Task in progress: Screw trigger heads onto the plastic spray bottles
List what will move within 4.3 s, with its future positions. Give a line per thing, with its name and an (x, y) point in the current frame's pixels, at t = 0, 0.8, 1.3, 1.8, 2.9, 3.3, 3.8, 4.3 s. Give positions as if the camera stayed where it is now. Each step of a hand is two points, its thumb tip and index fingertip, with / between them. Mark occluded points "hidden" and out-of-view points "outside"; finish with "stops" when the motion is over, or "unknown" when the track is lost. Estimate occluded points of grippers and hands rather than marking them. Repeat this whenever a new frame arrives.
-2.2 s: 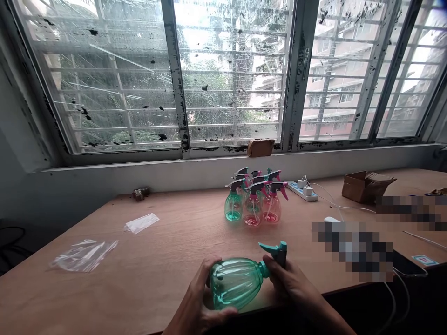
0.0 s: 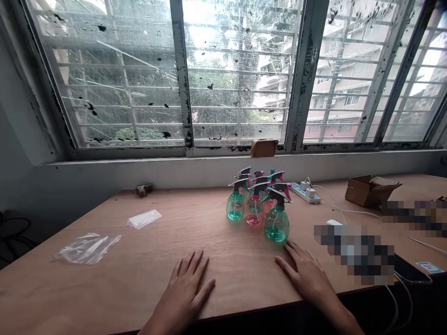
green ribbed spray bottle with teal trigger: (277, 223) (277, 223) (277, 223) (277, 223) (264, 237) (232, 272) stops
left hand: (212, 281)/(211, 257) (211, 279)/(210, 257) (211, 280)/(209, 258) (211, 280)/(210, 258) (213, 283)/(210, 254) (217, 311)/(210, 247) (220, 296)/(218, 252) (219, 297)/(218, 254)
right hand: (279, 256)/(282, 245) (278, 268)/(273, 253) (277, 268)/(273, 252) (277, 268)/(274, 252) (271, 217)/(276, 210) (255, 244)/(260, 255) (292, 227)/(304, 223) (282, 230)/(290, 222)

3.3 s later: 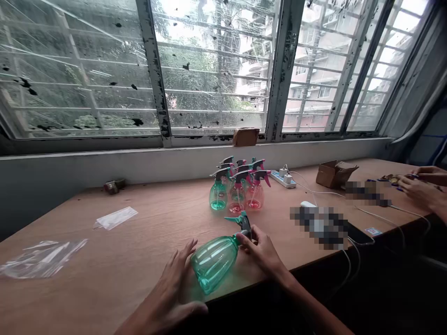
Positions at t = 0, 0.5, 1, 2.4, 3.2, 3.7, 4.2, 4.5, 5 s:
black smartphone: (311, 223) (311, 223) (311, 223) (308, 220) (310, 223) (320, 231) (316, 225) stops
left hand: (201, 301)/(192, 241) (203, 288)/(200, 245) (202, 289)/(200, 246) (204, 293)/(199, 247) (206, 299)/(201, 249) (206, 298)/(201, 248) stops
right hand: (236, 233)/(242, 242) (271, 212)/(281, 208) (262, 216)/(269, 208) (302, 222)/(314, 217) (305, 226)/(315, 217) (314, 235)/(321, 222) (315, 233)/(317, 219) (316, 234)/(317, 225) (313, 233)/(312, 217)

